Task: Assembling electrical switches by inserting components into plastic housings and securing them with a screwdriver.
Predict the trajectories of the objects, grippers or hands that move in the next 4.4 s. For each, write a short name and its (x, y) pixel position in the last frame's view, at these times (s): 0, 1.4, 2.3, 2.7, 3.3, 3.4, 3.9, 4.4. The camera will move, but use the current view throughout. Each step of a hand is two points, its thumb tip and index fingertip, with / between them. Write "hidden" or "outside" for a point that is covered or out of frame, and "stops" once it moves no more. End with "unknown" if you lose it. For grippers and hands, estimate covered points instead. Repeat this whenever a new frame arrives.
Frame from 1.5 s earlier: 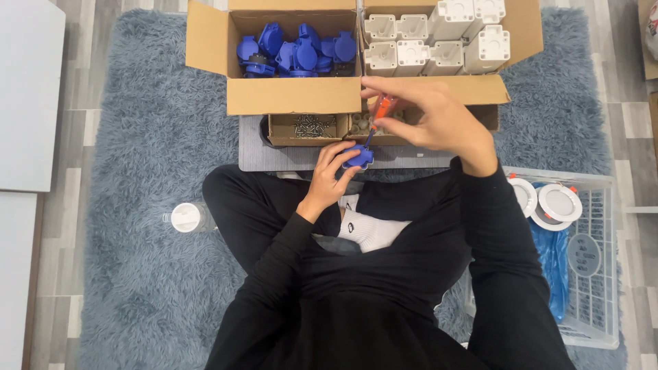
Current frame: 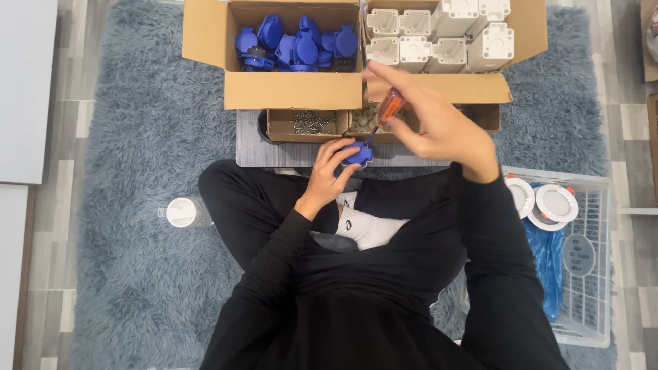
orange-handled screwdriver: (387, 111) (379, 119) (386, 133) (410, 165) (413, 183) (413, 184) (416, 187) (417, 189)
small metal screw: hidden hidden hidden (328, 136) (327, 166) (327, 166) (329, 175) (327, 177)
left hand: (359, 166)/(358, 150) (363, 165)/(361, 148) (355, 160)/(352, 142) (328, 150)/(324, 134) (324, 167)/(328, 160) (323, 168)/(325, 162) (324, 176)/(321, 171) (321, 177)/(317, 173)
right hand: (389, 123)/(372, 67) (381, 124)/(404, 101) (383, 139)/(403, 133) (425, 173)/(455, 171) (431, 190)/(459, 185) (434, 190)/(462, 184) (439, 192)/(464, 184) (438, 195)/(463, 186)

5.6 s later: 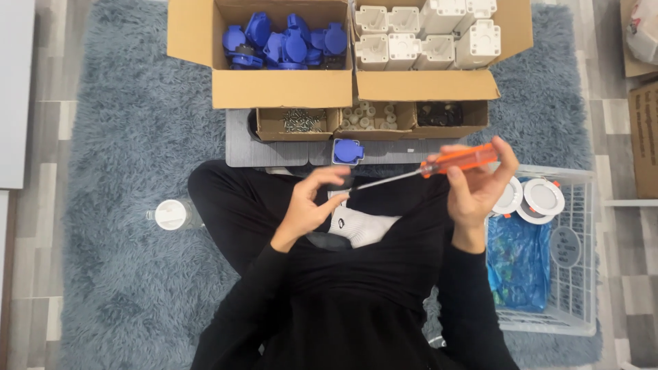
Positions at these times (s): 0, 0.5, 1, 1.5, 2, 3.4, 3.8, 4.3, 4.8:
orange-handled screwdriver: (434, 166) (425, 131) (400, 133) (392, 127) (386, 133) (377, 136) (375, 139) (375, 136) (374, 134)
small metal screw: (347, 191) (362, 155) (357, 159) hidden hidden hidden hidden hidden hidden
left hand: (349, 195)/(343, 181) (354, 166)/(347, 142) stops
right hand: (451, 168)/(502, 138) (431, 135)/(470, 104) (402, 137)/(425, 99) (372, 127)/(393, 88) (385, 138)/(377, 97) (363, 144)/(361, 99) (371, 143)/(361, 109) (360, 139)/(357, 98) (361, 140)/(359, 108)

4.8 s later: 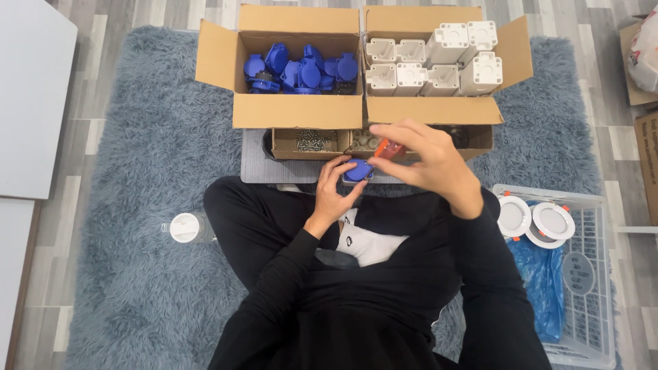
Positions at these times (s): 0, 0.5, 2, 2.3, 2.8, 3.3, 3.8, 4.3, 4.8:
orange-handled screwdriver: (385, 150) (384, 151) (382, 154) (377, 163) (378, 160) (381, 159) (396, 157) (371, 141) (361, 137)
right hand: (372, 156)/(371, 126) (385, 161)/(367, 117) (367, 148)/(367, 124) (383, 168)/(363, 140) (374, 168)/(362, 139) (377, 171)/(375, 135) (390, 165)/(405, 127) (368, 146)/(388, 133) (357, 140)/(375, 130)

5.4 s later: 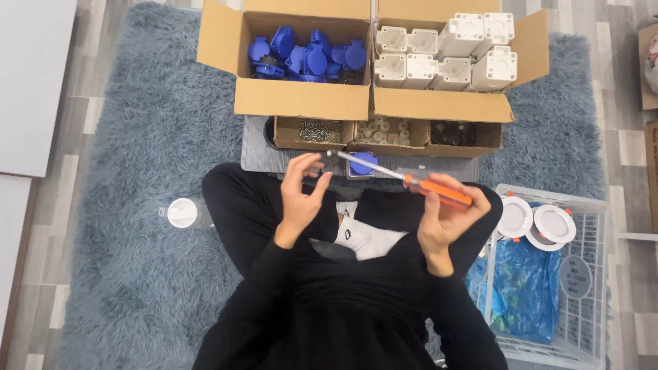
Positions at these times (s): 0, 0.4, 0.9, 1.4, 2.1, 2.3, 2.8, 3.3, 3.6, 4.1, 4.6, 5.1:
orange-handled screwdriver: (414, 182) (407, 201) (408, 203) (405, 203) (400, 205) (400, 204) (368, 204) (367, 204) (339, 186) (310, 150) (317, 143) (341, 150)
small metal screw: (331, 153) (328, 179) (324, 184) (324, 188) (322, 191) (322, 195) (330, 202) (340, 211) (347, 217) (346, 175) (348, 168) hidden
left hand: (331, 172)/(322, 154) (328, 183)/(330, 173) (319, 185)/(319, 179) (316, 188)/(313, 183) (316, 191)/(312, 187) (317, 194)/(312, 192) (363, 221)/(362, 197) (362, 214)/(371, 190) (347, 193)/(341, 161) (319, 157)/(288, 123) (326, 151)/(301, 120) (354, 162)/(336, 123)
right hand: (428, 188)/(462, 186) (423, 206)/(452, 201) (431, 209)/(455, 202) (430, 208)/(451, 200) (416, 210)/(442, 202) (416, 207)/(441, 198) (367, 210)/(383, 181) (358, 211)/(375, 180) (369, 190)/(381, 166) (351, 174)/(365, 158) (350, 179)/(363, 165) (350, 180)/(363, 166)

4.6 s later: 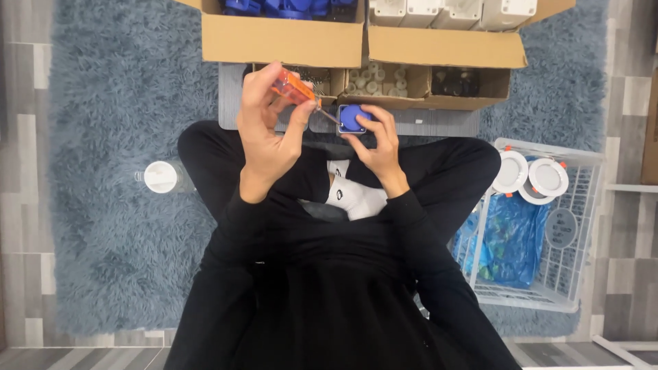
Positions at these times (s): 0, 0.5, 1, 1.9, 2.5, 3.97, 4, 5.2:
orange-handled screwdriver: (302, 96) (330, 104) (342, 100) (341, 101) (341, 103) (347, 115) (347, 115) (353, 121)
left hand: (314, 105)/(280, 66) (347, 119)/(324, 71) (343, 103)/(358, 73) (348, 109)/(356, 75) (343, 110)/(357, 74) (364, 123)/(366, 88) (364, 122)/(367, 87) (362, 125)/(375, 95)

